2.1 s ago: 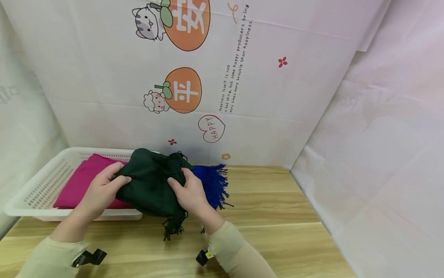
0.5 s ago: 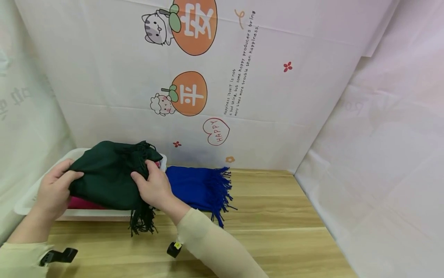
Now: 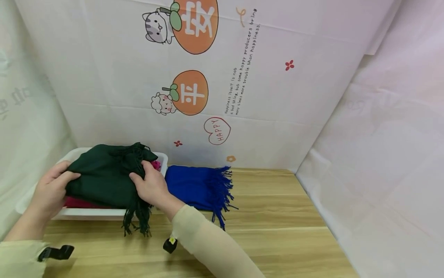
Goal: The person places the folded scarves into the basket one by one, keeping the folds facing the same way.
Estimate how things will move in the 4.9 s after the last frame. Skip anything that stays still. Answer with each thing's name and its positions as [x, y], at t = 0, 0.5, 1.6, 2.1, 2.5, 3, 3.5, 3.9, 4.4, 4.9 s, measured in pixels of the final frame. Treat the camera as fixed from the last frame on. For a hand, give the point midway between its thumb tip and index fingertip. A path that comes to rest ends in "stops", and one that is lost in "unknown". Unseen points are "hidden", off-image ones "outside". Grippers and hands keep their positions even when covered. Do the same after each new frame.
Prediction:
dark green fringed scarf: [110, 176] [107, 179] [115, 182] [113, 182] [116, 182] [118, 182] [116, 182] stops
right hand: [139, 166] [135, 169] [133, 174] [136, 173] [133, 176] [130, 186] [137, 187] [135, 186] [153, 191] [161, 192]

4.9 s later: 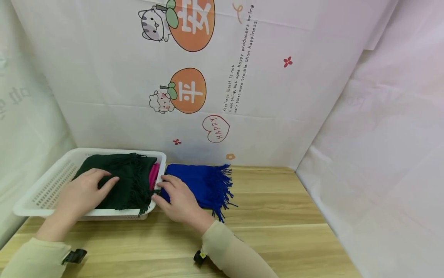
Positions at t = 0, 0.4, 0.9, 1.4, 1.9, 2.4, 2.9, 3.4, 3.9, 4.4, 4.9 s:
left hand: [118, 178] [125, 182] [130, 184] [139, 182] [156, 180] [168, 179] [176, 180] [183, 182] [193, 188] [196, 198] [196, 204]

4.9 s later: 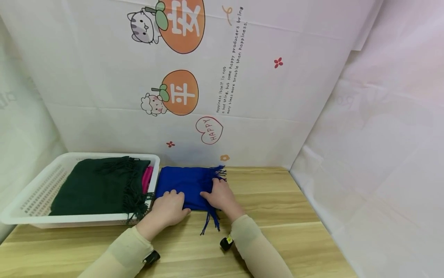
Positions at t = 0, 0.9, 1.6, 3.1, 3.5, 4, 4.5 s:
blue fringed scarf: [189, 188] [193, 191] [198, 194] stops
left hand: [191, 206] [188, 201] [184, 197] [183, 196] [182, 192] [181, 189] [183, 184]
right hand: [212, 185] [217, 187] [222, 186] [221, 190] [222, 186] [222, 185] [221, 180]

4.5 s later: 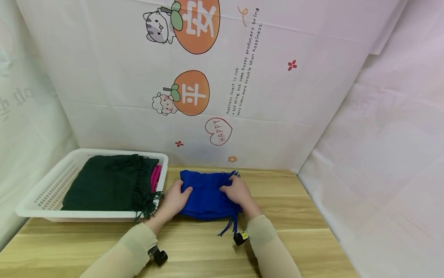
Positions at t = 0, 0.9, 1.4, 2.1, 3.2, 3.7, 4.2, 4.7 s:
blue fringed scarf: [208, 195] [208, 187] [204, 186] [197, 185] [181, 186] [174, 185] [165, 185] [157, 185]
left hand: [191, 184] [194, 176] [189, 174] [182, 171] [166, 172] [158, 172] [149, 170] [142, 170]
right hand: [229, 182] [231, 174] [227, 174] [222, 176] [209, 176] [202, 175] [194, 174] [187, 174]

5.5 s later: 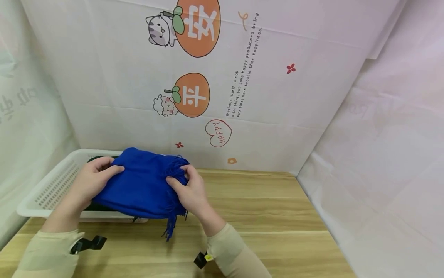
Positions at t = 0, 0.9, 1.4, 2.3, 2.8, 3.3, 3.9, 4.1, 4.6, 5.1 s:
blue fringed scarf: [144, 184] [121, 182] [113, 180] [113, 179] [116, 180] [121, 181] stops
left hand: [125, 169] [102, 166] [92, 165] [90, 169] [89, 167] [119, 170] [120, 174] stops
right hand: [175, 176] [155, 175] [146, 172] [142, 167] [145, 169] [129, 175] [130, 182] [129, 186] [135, 187] [134, 189]

